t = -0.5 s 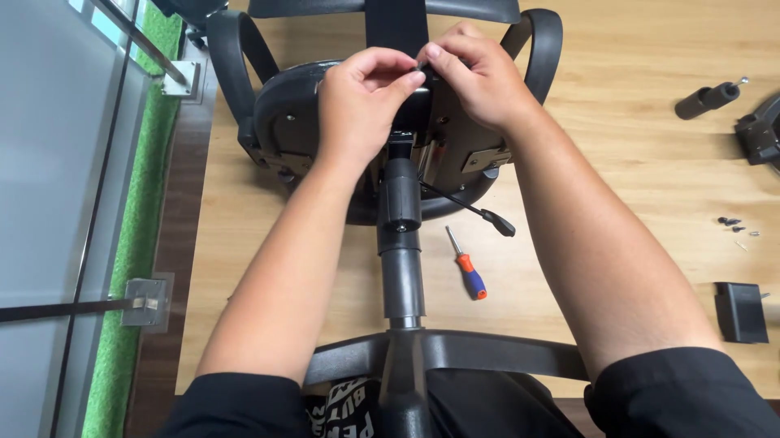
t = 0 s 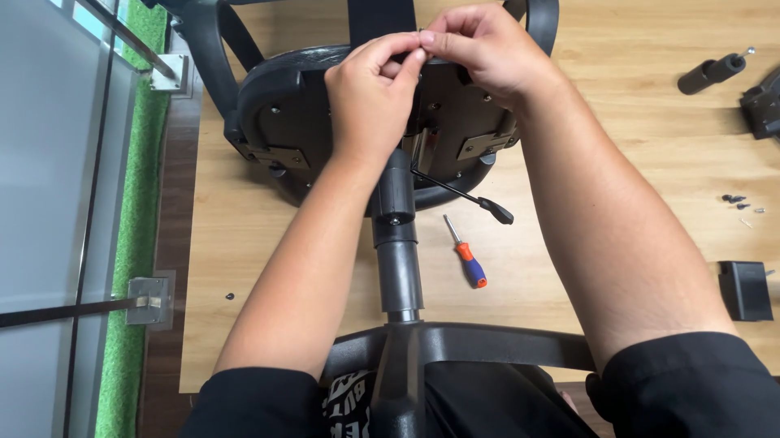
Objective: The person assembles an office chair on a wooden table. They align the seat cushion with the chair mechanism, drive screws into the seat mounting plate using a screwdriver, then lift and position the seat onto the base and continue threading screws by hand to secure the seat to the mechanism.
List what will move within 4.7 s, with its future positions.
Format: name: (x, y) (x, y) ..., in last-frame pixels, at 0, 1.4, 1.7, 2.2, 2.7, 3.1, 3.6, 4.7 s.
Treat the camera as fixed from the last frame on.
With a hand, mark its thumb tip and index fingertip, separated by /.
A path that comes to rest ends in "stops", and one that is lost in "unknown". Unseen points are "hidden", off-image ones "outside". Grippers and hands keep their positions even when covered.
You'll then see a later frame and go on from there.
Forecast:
black office chair: (392, 131) (399, 129) (402, 127) (384, 114) (405, 111) (403, 115) (403, 111) (396, 119)
small black screw: (420, 33) hidden hidden (453, 45) hidden hidden hidden (446, 40)
left hand: (422, 51)/(420, 37) (349, 151)/(410, 180) (349, 148)/(409, 175) (344, 148)/(406, 159) (353, 145)/(406, 161) (351, 144)/(403, 166) (346, 144)/(402, 163) (351, 155)/(411, 173)
right hand: (426, 37)/(423, 48) (446, 36)/(444, 49) (453, 36)/(444, 50) (458, 46)/(449, 55) (454, 51)/(452, 61) (452, 52)/(449, 63) (454, 54)/(449, 66) (450, 43)/(446, 53)

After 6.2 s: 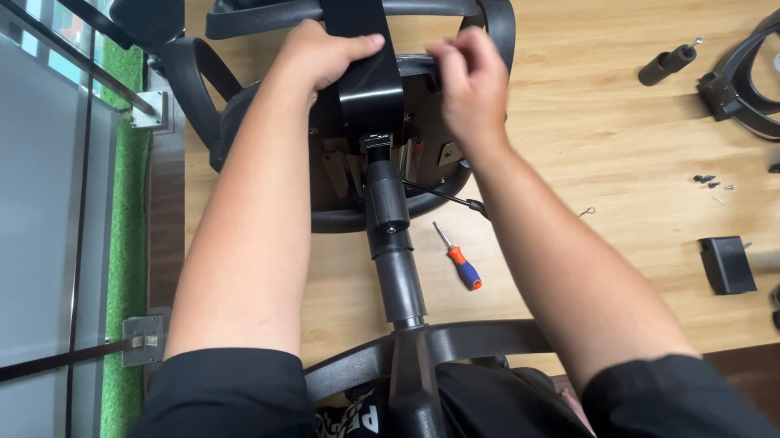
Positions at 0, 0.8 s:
left hand: (376, 39)/(353, 46) (331, 13)/(330, 51)
right hand: (443, 54)/(438, 59) (410, 146)/(423, 147)

